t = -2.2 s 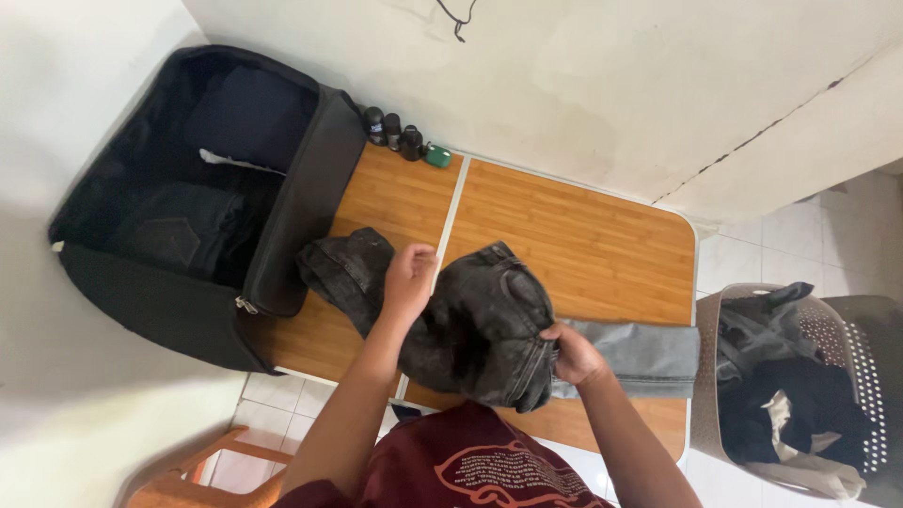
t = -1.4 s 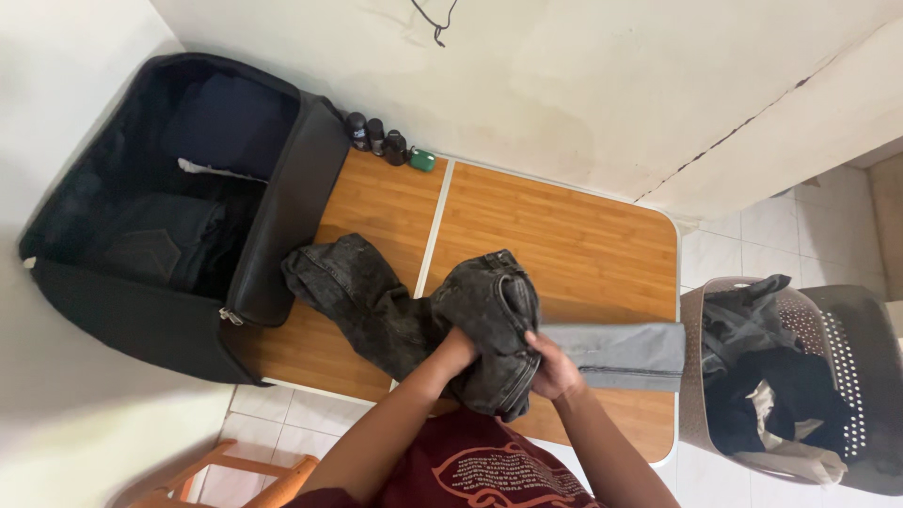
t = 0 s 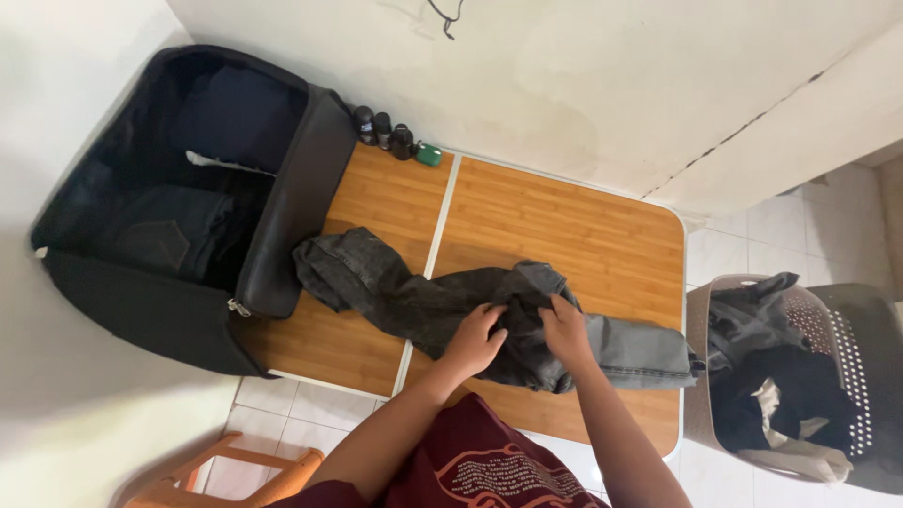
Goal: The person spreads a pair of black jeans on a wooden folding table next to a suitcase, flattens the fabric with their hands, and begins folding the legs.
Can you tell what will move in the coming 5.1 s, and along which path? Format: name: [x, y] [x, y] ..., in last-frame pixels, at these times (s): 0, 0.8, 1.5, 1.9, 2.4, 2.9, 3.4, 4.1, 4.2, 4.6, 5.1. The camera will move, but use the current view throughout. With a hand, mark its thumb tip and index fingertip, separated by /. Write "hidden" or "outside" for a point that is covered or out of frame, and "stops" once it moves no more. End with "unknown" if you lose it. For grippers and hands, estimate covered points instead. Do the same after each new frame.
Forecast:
black jeans: [491, 313] [498, 318] [480, 313] [479, 312] [482, 316] [479, 315] [478, 313] [475, 310] [473, 309] [477, 310] [480, 312]
left hand: [504, 332]/[502, 308] [491, 322]/[480, 323] [510, 310]/[515, 308] [500, 324]/[499, 321] [471, 285]/[469, 287] [473, 297]/[484, 284] [482, 284]/[475, 276] [512, 291]/[509, 284] [519, 311]/[517, 302] [492, 333]/[496, 325] [466, 313]/[461, 300]
right hand: [545, 305]/[548, 297] [566, 286]/[558, 286] [542, 297]/[539, 296] [543, 296]/[540, 303] [542, 302]/[570, 300] [530, 300]/[534, 293] [507, 326]/[518, 323] [512, 308]/[525, 315] [520, 301]/[518, 295] [555, 274]/[550, 284] [554, 278]/[551, 288]

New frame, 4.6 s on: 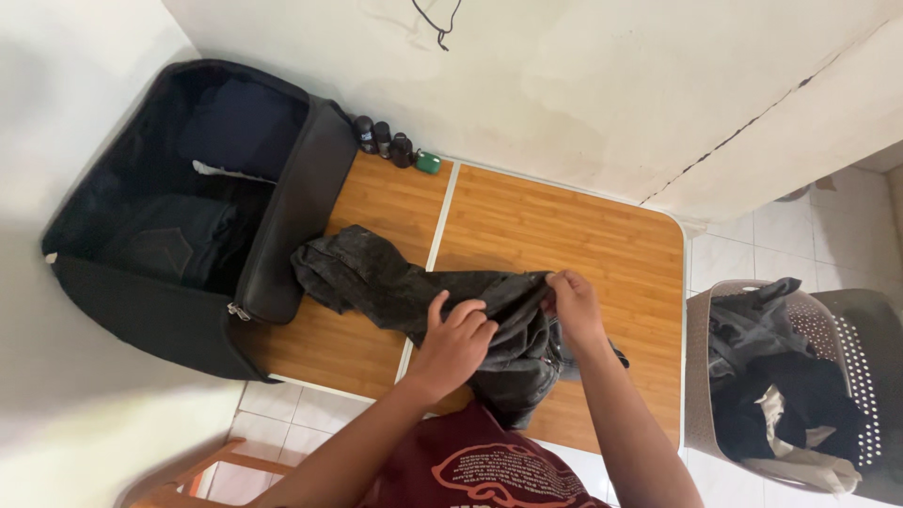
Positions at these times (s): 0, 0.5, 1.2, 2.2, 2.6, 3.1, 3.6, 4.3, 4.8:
left hand: [488, 335]/[491, 328] [463, 317]/[457, 304] [460, 307]/[461, 308] [487, 305]/[480, 306] [441, 275]/[434, 278] [479, 306]/[477, 299] [478, 311]/[475, 296] [485, 296]/[477, 286] [474, 300]/[462, 296]
right hand: [550, 277]/[546, 287] [549, 281]/[545, 291] [487, 315]/[501, 312] [492, 320]/[508, 301] [529, 293]/[535, 288] [536, 291]/[538, 282] [489, 306]/[491, 300] [514, 303]/[525, 294] [530, 321]/[563, 310]

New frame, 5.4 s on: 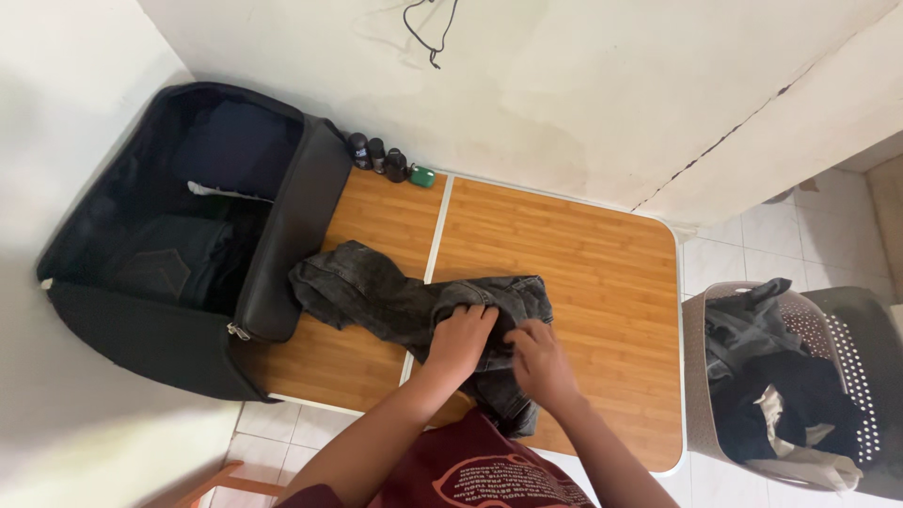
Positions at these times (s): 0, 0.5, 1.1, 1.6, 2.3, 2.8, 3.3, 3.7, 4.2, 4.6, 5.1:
black jeans: [454, 319] [454, 316] [447, 312] [427, 307] [434, 315] [452, 319] [465, 331] [467, 329] [469, 337] [466, 330] [465, 329]
left hand: [479, 333]/[489, 315] [473, 333]/[483, 311] [466, 338]/[468, 336] [462, 330]/[449, 315] [470, 312]/[458, 306] [468, 287]/[474, 294] [454, 290]/[440, 292] [472, 340]/[476, 326] [458, 322]/[461, 311] [474, 345]/[474, 341] [512, 359]/[493, 326]
right hand: [520, 350]/[508, 336] [491, 337]/[492, 330] [494, 344]/[495, 342] [468, 337]/[477, 323] [497, 323]/[507, 312] [485, 351]/[488, 338] [507, 350]/[510, 350] [504, 354]/[503, 346] [522, 346]/[529, 335] [503, 341]/[494, 323] [509, 343]/[506, 330]

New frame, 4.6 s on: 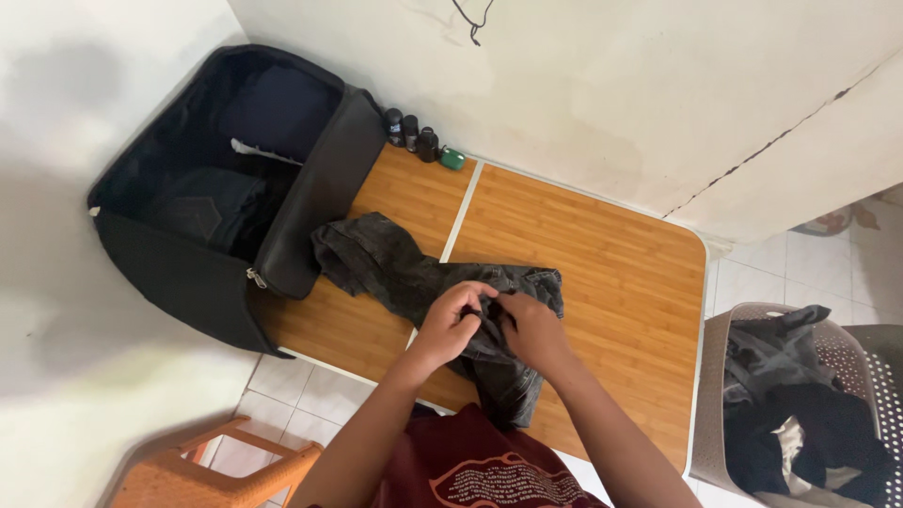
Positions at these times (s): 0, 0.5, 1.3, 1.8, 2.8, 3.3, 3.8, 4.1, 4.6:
left hand: [472, 318]/[472, 313] [507, 335]/[491, 300] [466, 296]/[467, 295] [451, 286]/[465, 284] [470, 281]/[467, 288] [494, 333]/[464, 277] [503, 331]/[464, 276] [493, 337]/[470, 285] [489, 317]/[475, 285]
right hand: [502, 318]/[495, 300] [509, 323]/[508, 310] [495, 319]/[507, 311] [521, 310]/[516, 303] [493, 309]/[508, 330] [518, 291]/[520, 311] [504, 324]/[496, 327] [509, 315]/[507, 294] [524, 293]/[531, 296]

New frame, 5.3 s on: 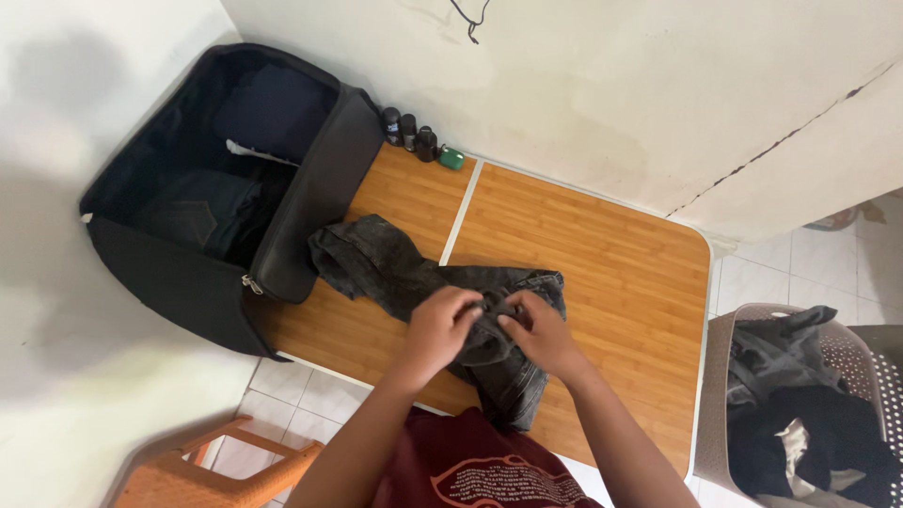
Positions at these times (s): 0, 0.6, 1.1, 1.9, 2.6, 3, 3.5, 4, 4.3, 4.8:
left hand: [474, 309]/[474, 295] [473, 294]/[470, 282] [468, 298]/[473, 302] [485, 319]/[488, 298] [463, 322]/[460, 319] [481, 339]/[477, 336] [486, 349]/[485, 341] [454, 310]/[459, 296] [458, 321]/[456, 297] [470, 336]/[466, 330]
right hand: [503, 317]/[508, 305] [490, 315]/[493, 311] [489, 327]/[496, 318] [507, 311]/[512, 304] [504, 341]/[509, 311] [501, 362]/[519, 341] [506, 366]/[496, 335] [517, 383]/[528, 314] [520, 340]/[518, 313] [493, 335]/[496, 325]

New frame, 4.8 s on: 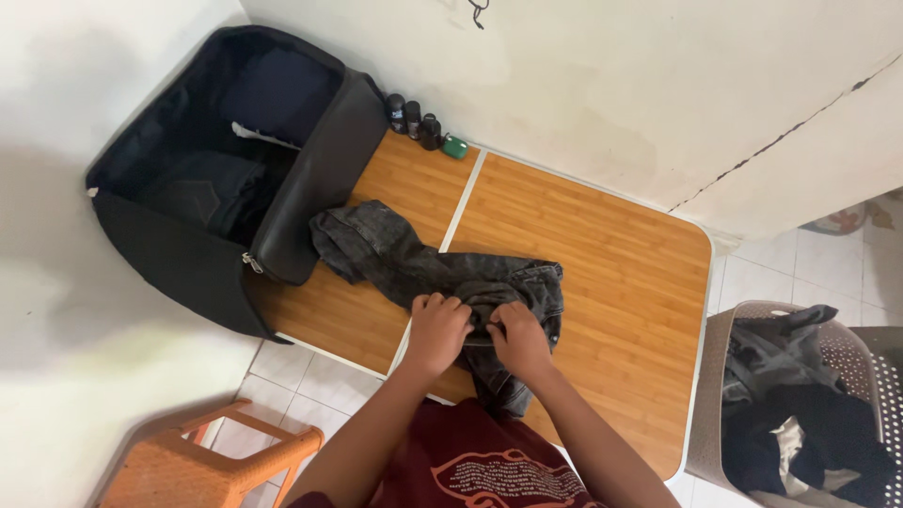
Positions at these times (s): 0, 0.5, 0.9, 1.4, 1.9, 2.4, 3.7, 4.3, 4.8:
black jeans: [463, 291] [464, 292] [464, 294] [463, 297] [456, 301] [457, 300] [446, 285] [437, 285] [467, 275]
left hand: [469, 326]/[465, 319] [458, 312]/[458, 305] [462, 325]/[452, 338] [466, 330]/[440, 283] [388, 274]/[382, 266] [401, 314]/[377, 279] [387, 287]/[374, 271] [372, 253]/[365, 245] [436, 310]/[446, 275]
right hand: [492, 326]/[496, 315] [498, 322]/[507, 318] [481, 348]/[495, 301] [479, 357]/[486, 315] [502, 338]/[514, 310] [495, 385]/[525, 322] [476, 342]/[489, 293] [451, 335]/[477, 297] [449, 304]/[456, 290]

